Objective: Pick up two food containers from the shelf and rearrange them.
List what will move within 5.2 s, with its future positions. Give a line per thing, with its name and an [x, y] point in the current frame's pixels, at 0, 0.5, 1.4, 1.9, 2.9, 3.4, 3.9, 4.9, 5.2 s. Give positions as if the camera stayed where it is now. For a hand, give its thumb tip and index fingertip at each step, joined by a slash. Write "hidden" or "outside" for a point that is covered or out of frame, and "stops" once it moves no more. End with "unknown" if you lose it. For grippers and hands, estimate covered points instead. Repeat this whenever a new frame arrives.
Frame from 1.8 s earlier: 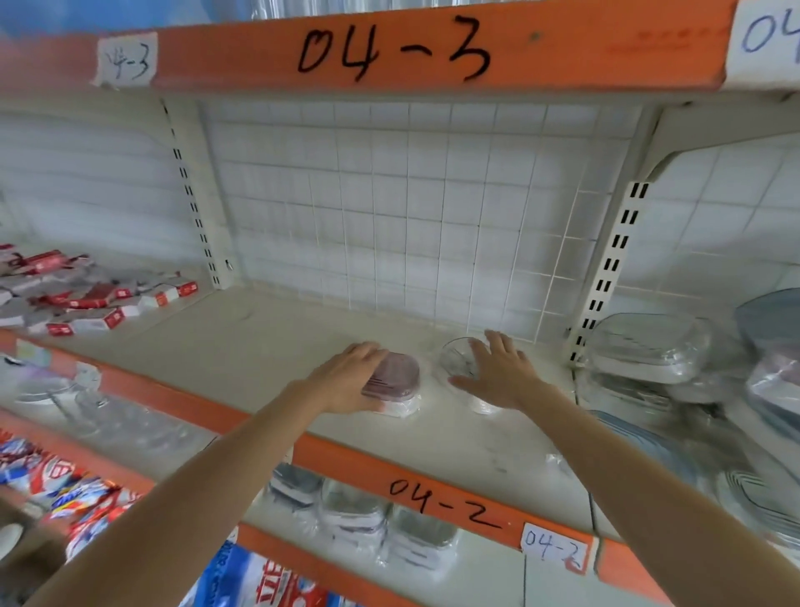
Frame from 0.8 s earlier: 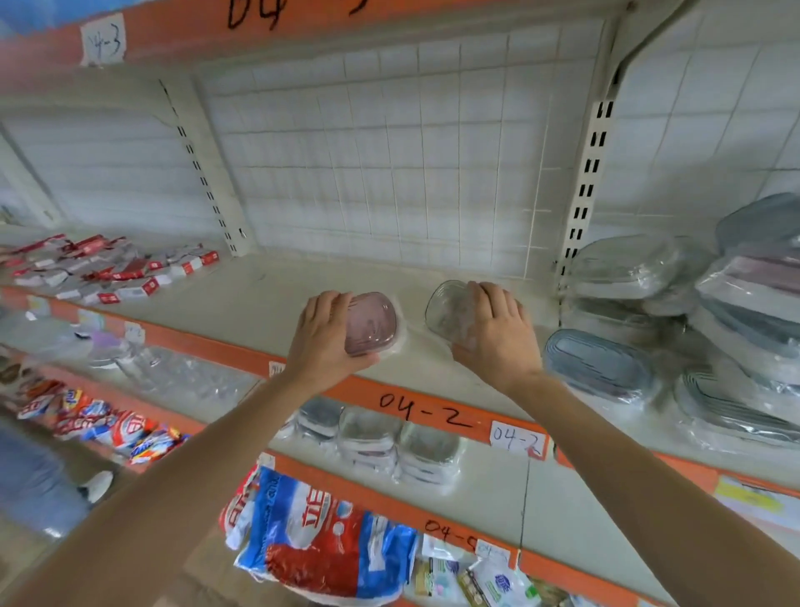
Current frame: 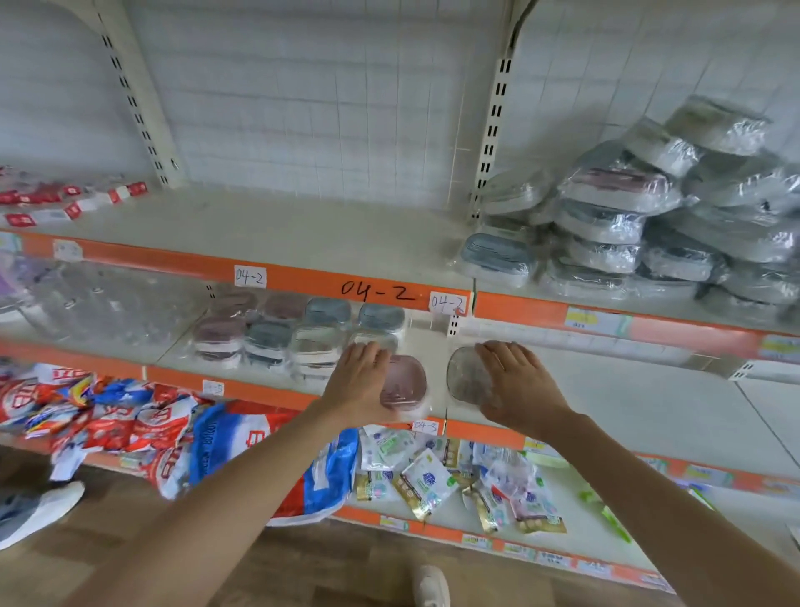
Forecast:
pink-lidded food container: [392, 383] [447, 394] [434, 354] stops
pale green-lidded food container: [480, 378] [498, 402] [481, 363] stops
blue-lidded food container: [496, 259] [496, 259] [496, 259] [496, 259] [425, 234] [407, 231] [367, 237] [385, 238] [380, 281]
pale green-lidded food container: [514, 194] [514, 194] [514, 194] [514, 194] [519, 188] [485, 201] [445, 248] [454, 242] [461, 273]
left hand: [406, 412]/[391, 349] [450, 411]/[446, 378] [438, 370]/[435, 347] [445, 362]/[444, 367] [424, 238]/[418, 229] [411, 239]/[405, 216] [376, 247]/[368, 220] [398, 260]/[379, 205] [397, 311]/[373, 249]
right hand: [477, 398]/[474, 339] [491, 413]/[499, 384] [468, 381]/[477, 356] [495, 372]/[488, 357] [494, 201]/[503, 177] [473, 217]/[484, 183] [427, 262]/[437, 221] [438, 259]/[452, 212] [442, 303]/[463, 243]

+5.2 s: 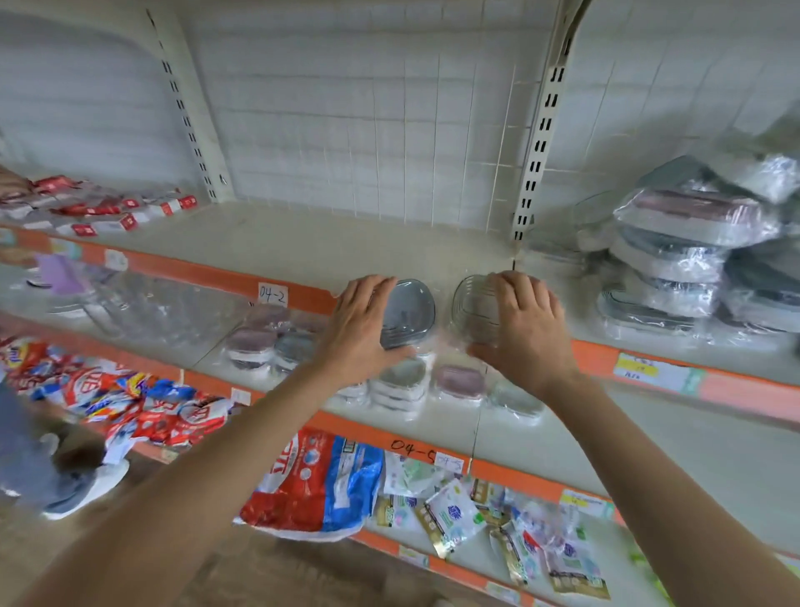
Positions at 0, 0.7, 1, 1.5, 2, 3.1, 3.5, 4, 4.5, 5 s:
blue-lidded food container: [398, 314] [451, 446] [462, 421] [457, 411] stops
pale green-lidded food container: [489, 312] [515, 466] [514, 436] [514, 427] stops
blue-lidded food container: [669, 254] [669, 254] [669, 254] [669, 254] [669, 254] [669, 252] [683, 257] [474, 237] [390, 262] [394, 265]
pink-lidded food container: [695, 217] [695, 217] [695, 217] [695, 217] [695, 217] [725, 204] outside [581, 184] [468, 278] [469, 273]
left hand: [413, 349]/[391, 279] [457, 468]/[458, 416] [468, 439]/[470, 402] [454, 438]/[454, 430] [476, 411]/[467, 411] [639, 246]/[665, 206] [649, 271]/[704, 218] [460, 250]/[474, 219] [392, 280]/[394, 238] [412, 286]/[390, 238]
right hand: [463, 345]/[492, 277] [496, 479]/[513, 434] [499, 446]/[507, 420] [490, 446]/[500, 426] [538, 411]/[539, 382] [692, 221]/[752, 179] [770, 217]/outside [551, 201]/[591, 160] [459, 296]/[464, 244] [454, 289]/[468, 247]

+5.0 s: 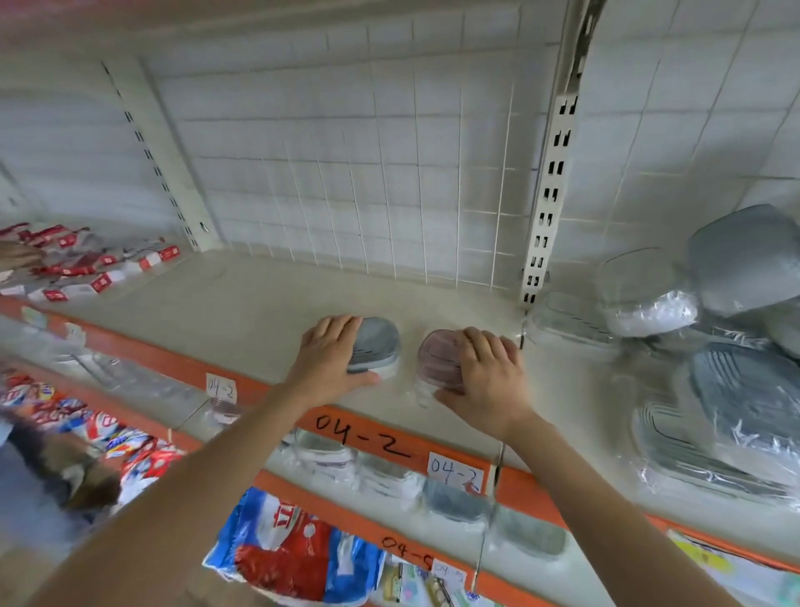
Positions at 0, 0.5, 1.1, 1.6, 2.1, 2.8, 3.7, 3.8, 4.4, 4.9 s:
blue-lidded food container: [364, 347] [376, 381] outside [471, 473] [472, 446] [470, 476] stops
pink-lidded food container: [455, 362] [484, 401] outside [541, 490] [538, 465] [540, 496] stops
pale green-lidded food container: outside outside outside outside outside outside outside outside outside [512, 268]
pale green-lidded food container: outside outside outside outside outside outside outside outside outside [608, 247]
left hand: [384, 375]/[360, 311] [396, 422]/[360, 346] outside/[416, 549] [482, 495]/[474, 437] [485, 463]/[478, 424] outside/[455, 602] [676, 330]/[657, 330] [693, 308]/[676, 306] outside [507, 317]/[508, 282]
right hand: [433, 386]/[454, 326] [472, 439]/[483, 359] outside/[527, 598] [525, 506]/[547, 469] [521, 476]/[534, 445] outside outside outside outside [635, 304]/[634, 247]

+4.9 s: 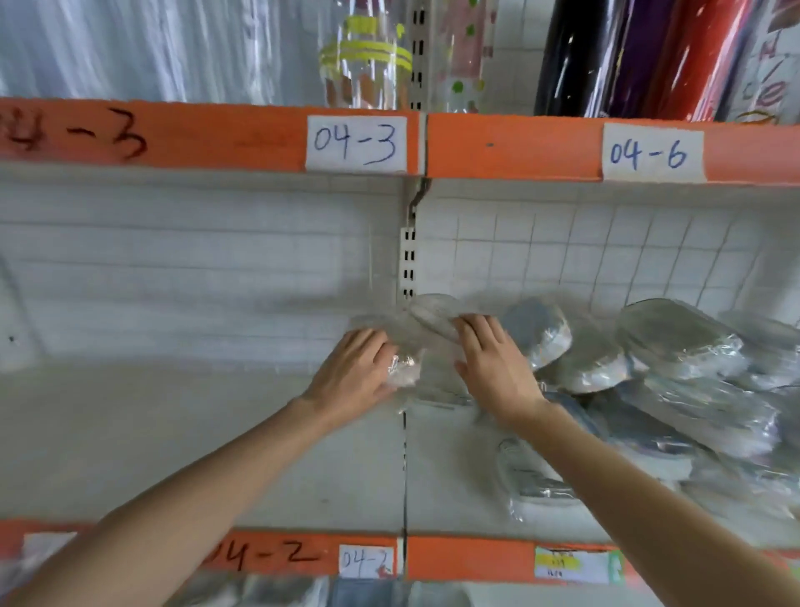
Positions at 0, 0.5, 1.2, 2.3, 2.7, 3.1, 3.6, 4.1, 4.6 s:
pale green-lidded food container: [384, 353] [254, 444] [255, 457] outside outside outside [374, 523] [375, 543] hidden
pale green-lidded food container: [448, 330] [370, 425] [369, 447] outside outside outside [432, 534] [447, 558] [447, 558]
left hand: [386, 395]/[382, 365] [288, 474]/[290, 425] [273, 490]/[263, 421] outside/[261, 569] outside outside/[362, 598] [383, 538]/[371, 505] [375, 606]/[379, 589] outside
right hand: [472, 370]/[463, 329] [392, 452]/[376, 417] [355, 479]/[362, 409] outside/[425, 553] outside outside/[457, 596] [432, 533]/[427, 506] [431, 600]/[421, 569] outside

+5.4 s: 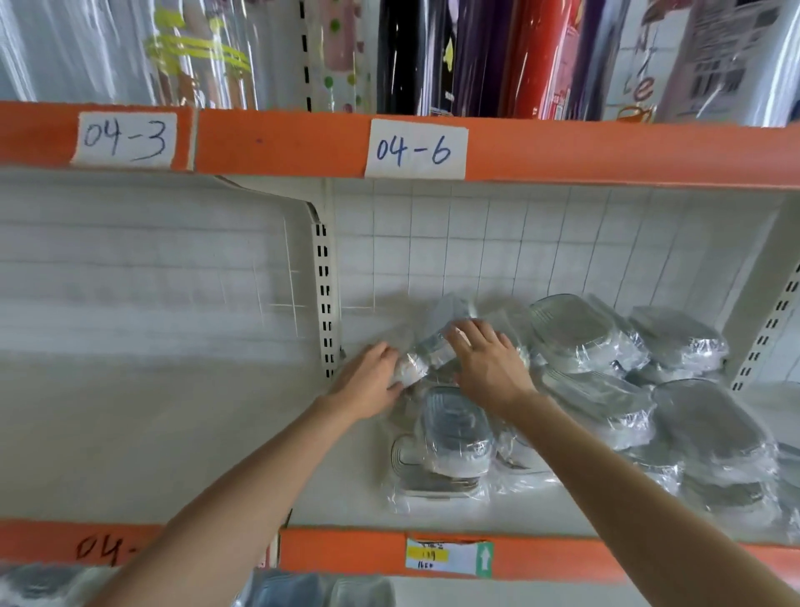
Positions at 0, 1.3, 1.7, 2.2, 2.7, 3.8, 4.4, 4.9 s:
pale green-lidded food container: [399, 359] [173, 433] [183, 448] [176, 444] [167, 442] outside [293, 576] [279, 593]
blue-lidded food container: [446, 332] [275, 420] [271, 421] [274, 412] [268, 413] outside [365, 576] [351, 592]
left hand: [405, 379]/[400, 345] [175, 456]/[175, 419] [145, 454]/[208, 405] [176, 475]/[180, 415] [184, 476]/[167, 406] outside [299, 599]/[298, 550] outside
right hand: [455, 363]/[441, 321] [316, 417]/[288, 396] [244, 448]/[268, 390] [246, 438]/[276, 377] [254, 438]/[275, 381] outside [360, 606]/[358, 557] outside

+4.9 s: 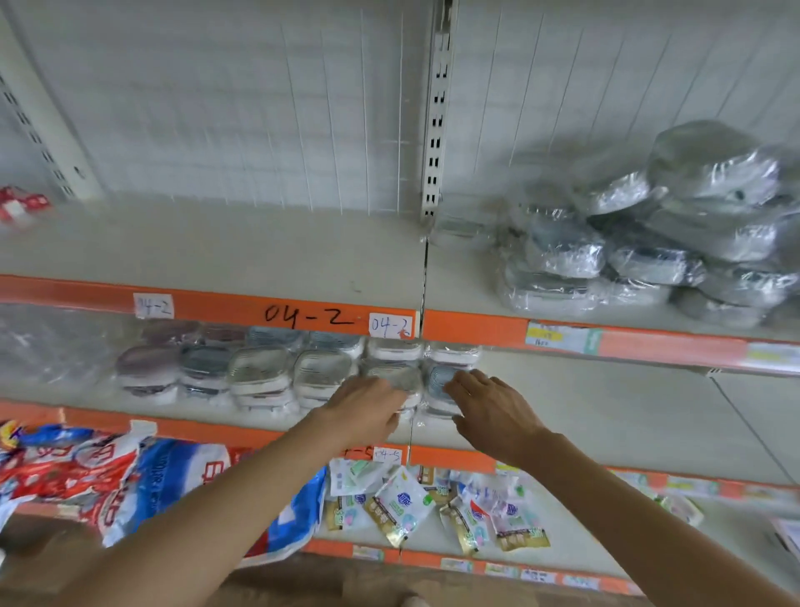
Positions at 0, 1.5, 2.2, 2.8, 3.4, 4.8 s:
pale green-lidded food container: [464, 232] [409, 244] [348, 248] [346, 243] [353, 441] [404, 362]
blue-lidded food container: [564, 247] [498, 224] [430, 253] [437, 243] [453, 447] [471, 372]
left hand: [395, 404]/[388, 406] [415, 243]/[410, 214] [363, 260]/[346, 223] [363, 274]/[342, 207] [374, 470]/[352, 389] [446, 377]/[447, 378]
right hand: [455, 419]/[445, 383] [469, 235]/[494, 207] [412, 265]/[431, 224] [417, 276]/[435, 208] [445, 474]/[439, 396] [509, 389]/[503, 360]

